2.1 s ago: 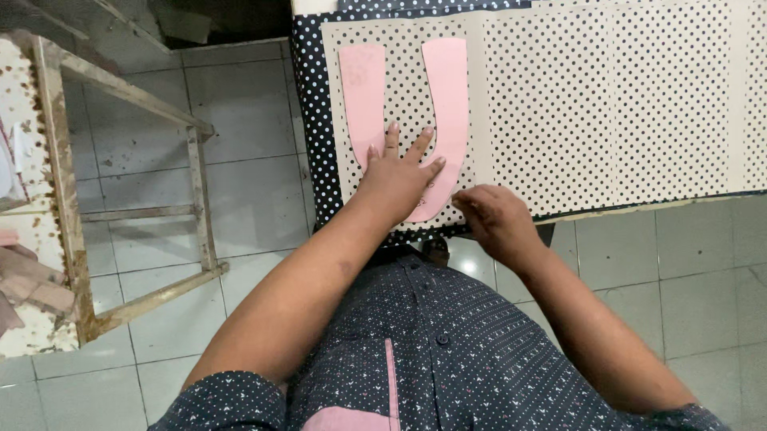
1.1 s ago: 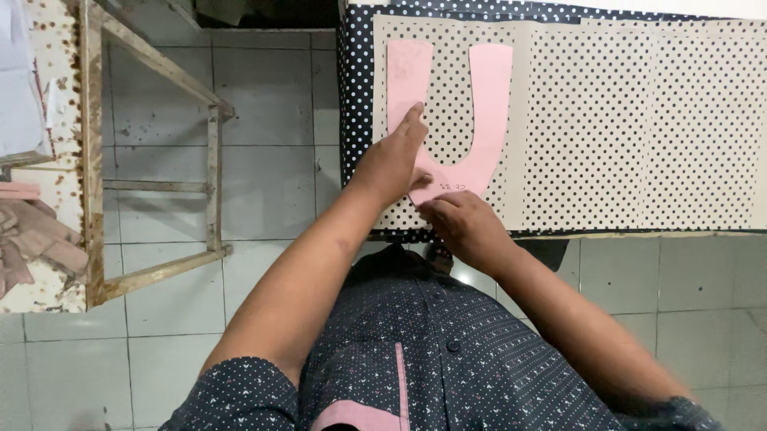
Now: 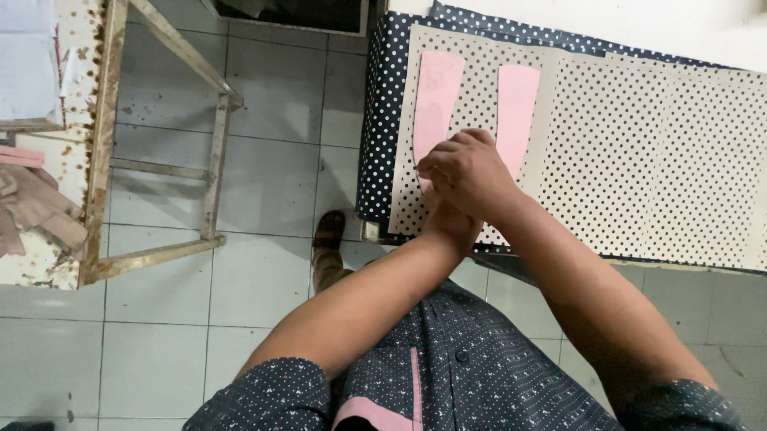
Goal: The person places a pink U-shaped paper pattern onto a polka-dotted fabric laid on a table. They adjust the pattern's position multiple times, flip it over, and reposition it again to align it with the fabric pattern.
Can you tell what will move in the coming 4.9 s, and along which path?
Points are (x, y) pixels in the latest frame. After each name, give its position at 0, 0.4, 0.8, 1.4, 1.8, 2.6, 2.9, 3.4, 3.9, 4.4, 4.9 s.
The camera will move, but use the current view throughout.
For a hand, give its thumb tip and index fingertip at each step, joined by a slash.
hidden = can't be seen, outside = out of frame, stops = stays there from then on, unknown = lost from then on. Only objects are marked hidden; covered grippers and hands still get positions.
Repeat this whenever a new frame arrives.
pink U-shaped paper pattern: (430, 132) (430, 132) (430, 132) (587, 215) (585, 229) (643, 226) outside (591, 117) (590, 119) stops
thin marking pen: (424, 154) (423, 132) (533, 125) (592, 177) (625, 208) hidden hidden (596, 147) hidden hidden hidden
left hand: (480, 202)/(471, 178) (463, 191)/(455, 166) (446, 202)/(450, 170) (390, 183)/(378, 144) (365, 180)/(351, 140) (365, 185)/(353, 151) (356, 181)/(346, 149) (460, 218)/(457, 178) (453, 222)/(458, 188) (452, 221)/(455, 192) (454, 225)/(453, 186)
right hand: (431, 178)/(424, 174) (425, 134)/(427, 134) (531, 132)/(529, 124) (619, 192)/(616, 194) (602, 206)/(606, 207) (672, 191)/(669, 189) (750, 177)/(722, 166) (576, 161)/(590, 141) (564, 224)/(571, 192) (562, 232)/(566, 198) (562, 232)/(566, 194)

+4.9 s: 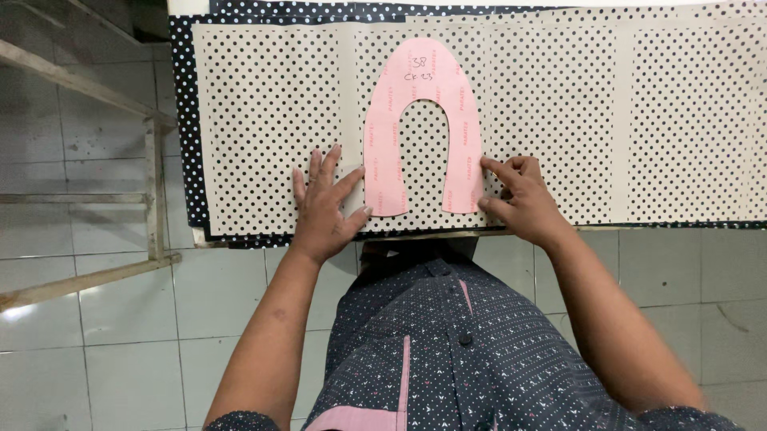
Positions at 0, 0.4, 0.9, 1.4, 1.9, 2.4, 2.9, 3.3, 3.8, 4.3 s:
right hand: (484, 204)/(486, 163) (485, 208)/(485, 165) (482, 203)/(486, 160) (481, 203)/(485, 161) (482, 202)/(486, 161) (483, 204)/(487, 160) (497, 194)/(483, 157) (484, 202)/(484, 163) stops

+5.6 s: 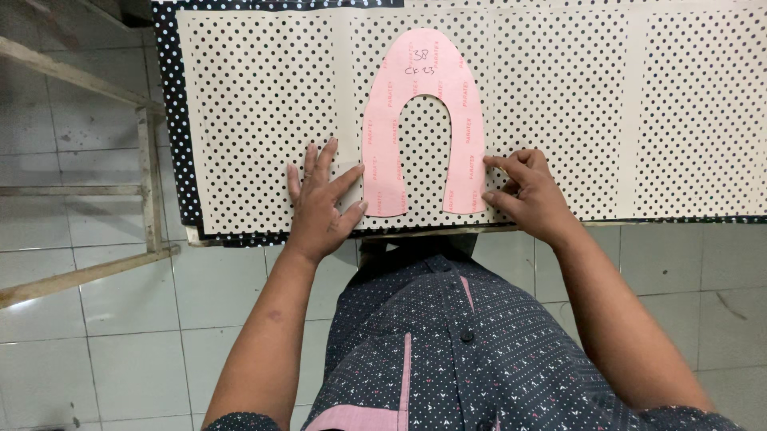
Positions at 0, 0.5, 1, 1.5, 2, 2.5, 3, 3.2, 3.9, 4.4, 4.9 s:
right hand: (487, 197)/(487, 162) (487, 197)/(487, 163) (490, 193)/(487, 162) (501, 189)/(486, 160) (481, 200)/(484, 161) stops

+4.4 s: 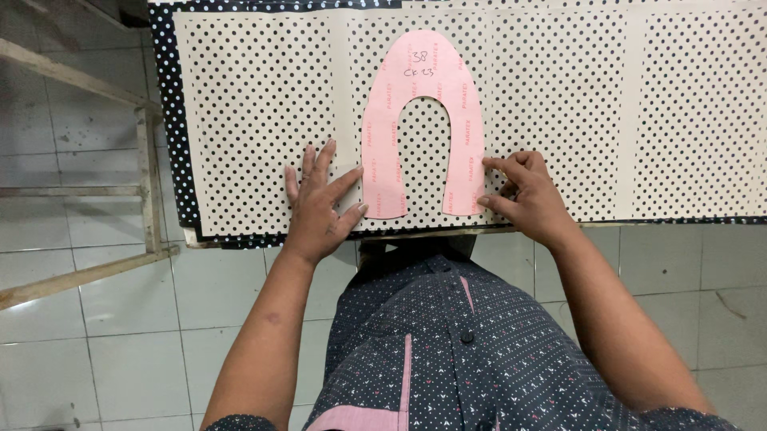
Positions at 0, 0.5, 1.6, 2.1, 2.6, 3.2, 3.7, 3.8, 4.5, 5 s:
thin marking pen: hidden hidden (487, 167) (486, 143) (364, 193) (375, 134) (385, 81) (381, 89) (405, 30) (437, 12)
left hand: (364, 209)/(362, 175) (365, 210)/(360, 175) (402, 183)/(395, 169) (463, 191)/(433, 140) (467, 177)/(440, 138) (469, 172)/(456, 144) (479, 182)/(471, 128) (479, 187)/(471, 134) (467, 189)/(467, 134) (472, 191)/(468, 138)
right hand: (484, 202)/(487, 163) (483, 201)/(485, 163) (483, 200)/(486, 162) (477, 145)/(474, 143) (363, 216)/(362, 201) (371, 172)/(369, 169) (378, 91)/(380, 91) (377, 101)/(376, 99) (400, 40)/(403, 37) (431, 13)/(434, 10)

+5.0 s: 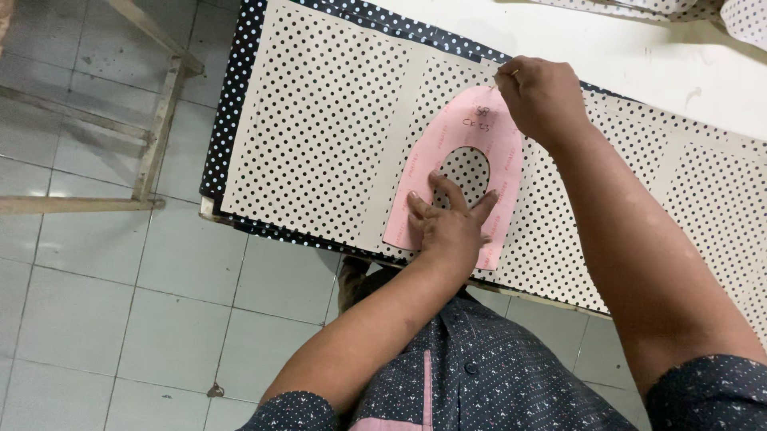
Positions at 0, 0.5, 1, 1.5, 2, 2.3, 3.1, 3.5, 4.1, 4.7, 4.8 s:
thin marking pen: (503, 77) (525, 154) (503, 249) (496, 277) (469, 271) (473, 271) (463, 259) (467, 257) (492, 212) (505, 180) (505, 179)
left hand: (483, 235)/(493, 189) (481, 242)/(490, 193) (474, 243)/(484, 192) (473, 248)/(483, 191) (466, 244)/(482, 191) (467, 242)/(482, 190) (468, 243)/(482, 192) (420, 210)/(433, 179) (410, 205)/(422, 201) stops
right hand: (499, 76)/(500, 74) (535, 156)/(532, 153) (507, 260)/(507, 254) (500, 285)/(503, 279) (476, 287)/(476, 277) (479, 288)/(478, 278) (466, 272)/(466, 263) (474, 266)/(474, 257) (490, 219)/(494, 216) (511, 177)/(513, 178) (513, 176)/(515, 177)

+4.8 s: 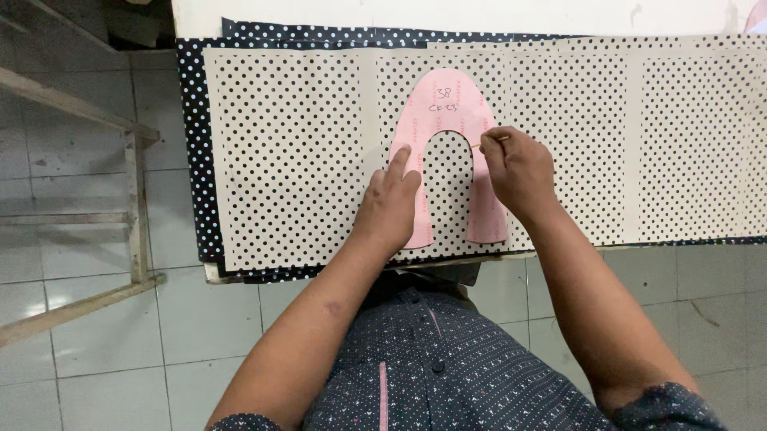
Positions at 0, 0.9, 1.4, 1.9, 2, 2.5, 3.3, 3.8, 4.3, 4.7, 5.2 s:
thin marking pen: (478, 145) (435, 179) (446, 234) (446, 241) (446, 244) (406, 247) (401, 214) (413, 186) (413, 125) (452, 56) (519, 122)
left hand: (402, 198)/(411, 190) (406, 204)/(412, 191) (417, 224)/(413, 192) (414, 229)/(412, 186) (410, 238)/(411, 189) (411, 234)/(413, 186) (402, 197)/(412, 195) (435, 223)/(431, 203) (428, 204)/(427, 162) (424, 211)/(431, 159) (416, 219)/(422, 166)
right hand: (485, 140)/(487, 139) (440, 186)/(438, 179) (451, 240)/(449, 233) (454, 251)/(452, 244) (455, 254)/(453, 246) (421, 262)/(414, 253) (409, 227)/(404, 217) (426, 192)/(425, 183) (409, 132)/(410, 132) (445, 60)/(450, 56) (515, 125)/(514, 118)

